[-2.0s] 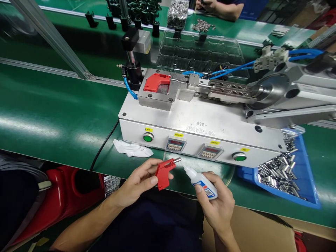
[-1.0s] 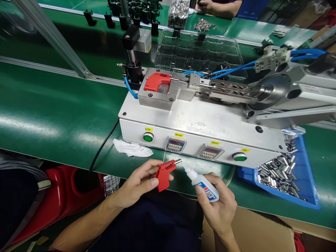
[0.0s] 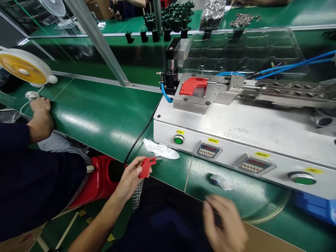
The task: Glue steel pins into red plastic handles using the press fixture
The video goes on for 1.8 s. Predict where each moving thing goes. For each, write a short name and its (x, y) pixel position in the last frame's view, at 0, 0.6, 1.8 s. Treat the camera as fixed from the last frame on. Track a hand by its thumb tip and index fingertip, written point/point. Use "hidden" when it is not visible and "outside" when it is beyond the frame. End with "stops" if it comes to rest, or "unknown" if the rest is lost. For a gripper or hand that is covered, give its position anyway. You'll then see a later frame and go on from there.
red plastic handle with steel pin: (146, 167) (145, 167) (161, 175)
white wiping cloth: (161, 150) (165, 166) (174, 177)
left hand: (143, 165)/(147, 159) (139, 162)/(147, 161) (154, 177)/(160, 168)
right hand: (206, 197)/(201, 191) (164, 170)/(167, 174) (174, 163)/(170, 169)

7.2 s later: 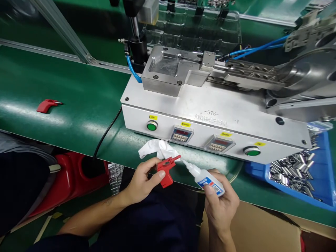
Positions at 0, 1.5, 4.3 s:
red plastic handle without pin: (166, 170) (166, 172) (138, 155)
white glue bottle: (207, 181) (205, 182) (207, 172)
left hand: (165, 169)/(166, 172) (165, 172)/(163, 175) (133, 154)/(142, 153)
right hand: (204, 179)/(200, 177) (200, 178)/(199, 179) (203, 54)/(193, 63)

